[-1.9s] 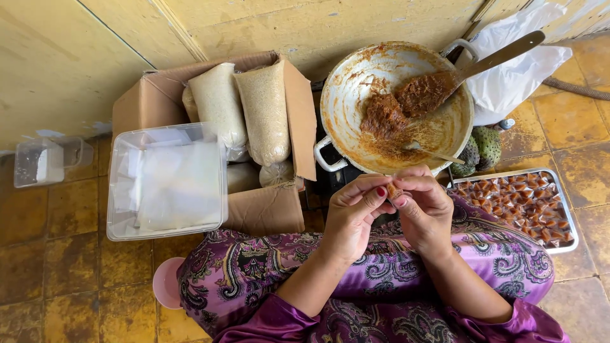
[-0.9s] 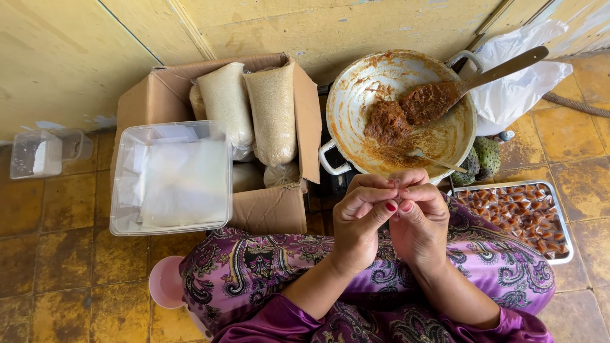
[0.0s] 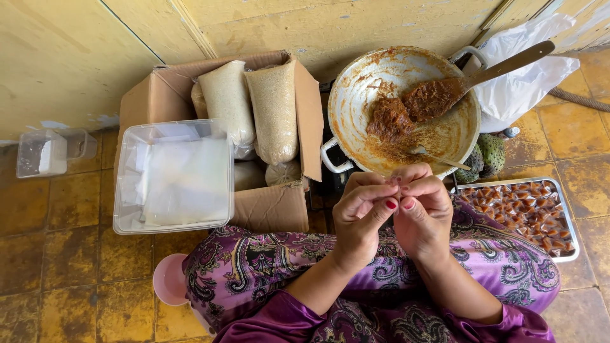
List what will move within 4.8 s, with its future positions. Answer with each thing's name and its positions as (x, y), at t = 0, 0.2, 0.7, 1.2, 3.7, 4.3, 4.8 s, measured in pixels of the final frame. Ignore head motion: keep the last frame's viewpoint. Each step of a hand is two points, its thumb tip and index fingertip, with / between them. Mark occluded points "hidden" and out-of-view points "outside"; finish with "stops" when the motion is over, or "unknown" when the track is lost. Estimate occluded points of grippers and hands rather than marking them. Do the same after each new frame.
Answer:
small clear plastic wrapper for brown paste: hidden hidden hidden hidden (177, 167) (352, 203) (359, 209)
small metal spoon: (439, 159) (439, 159) (439, 159) (439, 159) (439, 159) (431, 158) (408, 142)
left hand: (391, 200)/(393, 187) (394, 203)/(393, 193) (395, 205)/(393, 196) (398, 203)/(392, 185) (158, 165)/(166, 160) (341, 191)/(341, 170) (352, 198)/(359, 193)

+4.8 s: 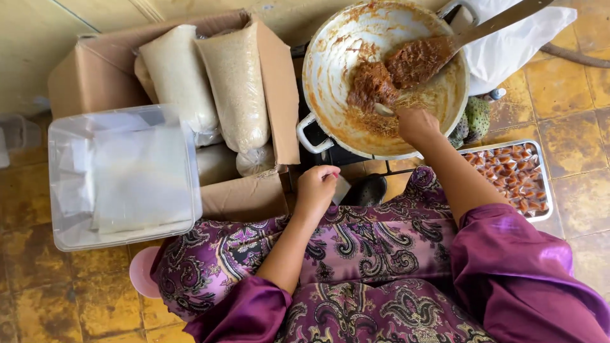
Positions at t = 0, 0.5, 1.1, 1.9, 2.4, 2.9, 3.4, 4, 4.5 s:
small clear plastic wrapper for brown paste: (339, 189) (330, 177) (332, 175) (331, 170) (331, 168) (332, 172) (333, 172) (345, 185) (347, 155)
small metal spoon: (390, 111) (390, 99) (377, 114) (379, 109) (370, 114) (372, 118) (380, 115) (373, 119) (377, 100)
left hand: (332, 178)/(339, 172) (320, 163)/(326, 168) (320, 156)/(325, 159) (320, 156)/(326, 159) (321, 156)/(326, 159) (322, 157)/(328, 160) (322, 158)/(328, 161) (338, 176)/(347, 170) (335, 164)/(349, 147)
right hand: (404, 122)/(402, 120) (400, 119)/(398, 112) (381, 119)/(385, 121) (392, 121)/(385, 120) (383, 128)/(377, 125) (384, 131)/(379, 129) (385, 126)/(386, 132) (383, 129)/(381, 125) (399, 119)/(385, 105)

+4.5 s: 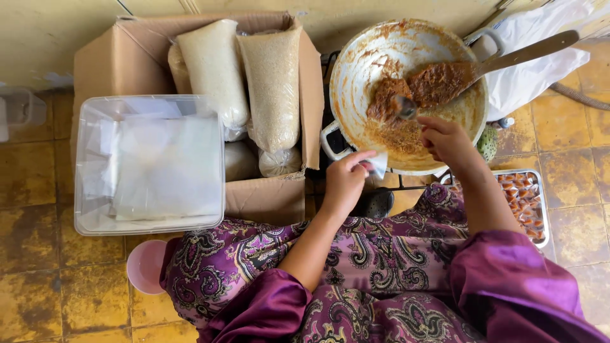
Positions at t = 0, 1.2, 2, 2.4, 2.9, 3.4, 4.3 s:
small clear plastic wrapper for brown paste: (376, 164) (394, 169) (370, 155) (378, 154) (384, 158) (395, 179) (409, 188)
small metal spoon: (413, 113) (414, 182) (465, 102) (445, 127) (443, 160) stops
left hand: (362, 171)/(378, 156) (392, 184)/(386, 147) (371, 169)/(361, 139) (373, 169)/(362, 136) (370, 161)/(371, 146) (383, 170)/(387, 169) (413, 201)/(416, 173)
right hand: (428, 134)/(414, 120) (416, 198)/(420, 177) (470, 136)/(469, 119) (429, 149)/(428, 146) (398, 169)/(395, 159) (405, 185)/(399, 178) (432, 197)/(428, 164)

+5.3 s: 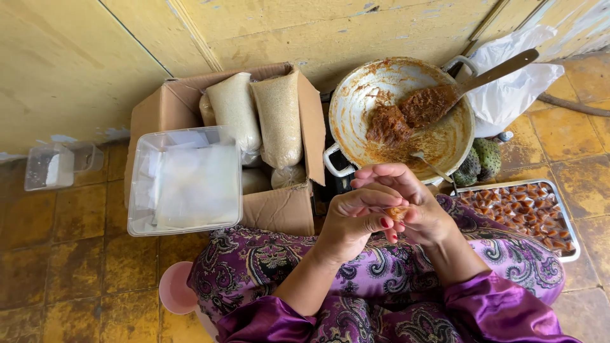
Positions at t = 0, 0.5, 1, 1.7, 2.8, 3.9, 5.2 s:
small clear plastic wrapper for brown paste: (396, 212) (389, 219) (386, 201) (388, 201) (381, 188) (386, 197) (382, 195)
left hand: (392, 222)/(396, 203) (396, 231)/(395, 205) (381, 200)/(385, 176) (379, 189)/(384, 186) (370, 184)/(376, 176) (380, 201)/(380, 192) (382, 203)/(381, 195)
right hand: (414, 220)/(378, 172) (408, 218)/(369, 158) (400, 196)/(397, 193) (397, 184)/(390, 193) (390, 194)/(390, 180) (394, 196)/(391, 193) (393, 200)/(389, 197)

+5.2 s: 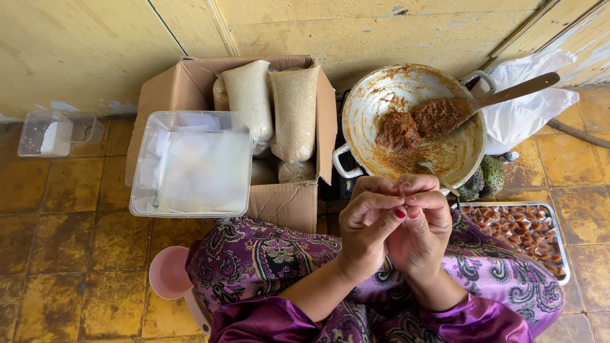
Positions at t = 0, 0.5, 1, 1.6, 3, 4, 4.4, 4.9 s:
small clear plastic wrapper for brown paste: (404, 200) (405, 199) (397, 182) (408, 194) hidden hidden hidden hidden
left hand: (405, 209)/(404, 200) (405, 209)/(404, 201) (388, 188)/(392, 172) (396, 196)/(397, 176) (304, 198)/(300, 184) (207, 164)/(192, 156) (186, 159)/(191, 156) (173, 152)/(176, 152)
right hand: (414, 206)/(410, 203) (416, 207)/(411, 204) (423, 188)/(413, 175) (421, 196)/(415, 196) outside unknown

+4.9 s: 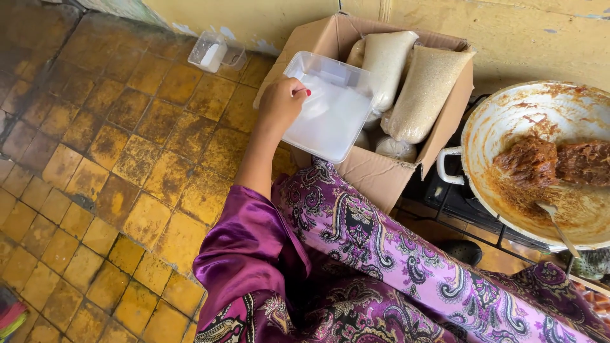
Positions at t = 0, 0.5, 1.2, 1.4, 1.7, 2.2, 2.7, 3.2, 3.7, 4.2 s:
small metal spoon: (559, 229) (559, 229) (550, 206) (536, 178) (520, 167) (516, 168) (519, 181) (517, 184) (512, 177) (519, 178)
small clear plastic wrapper sheet: (314, 103) (324, 93) (467, 222) (444, 219) stops
left hand: (303, 94)/(304, 95) (310, 84)/(317, 82) (455, 214)/(465, 209) (436, 212)/(438, 183) (433, 213)/(430, 185) (436, 215)/(430, 188) (435, 213)/(431, 187) stops

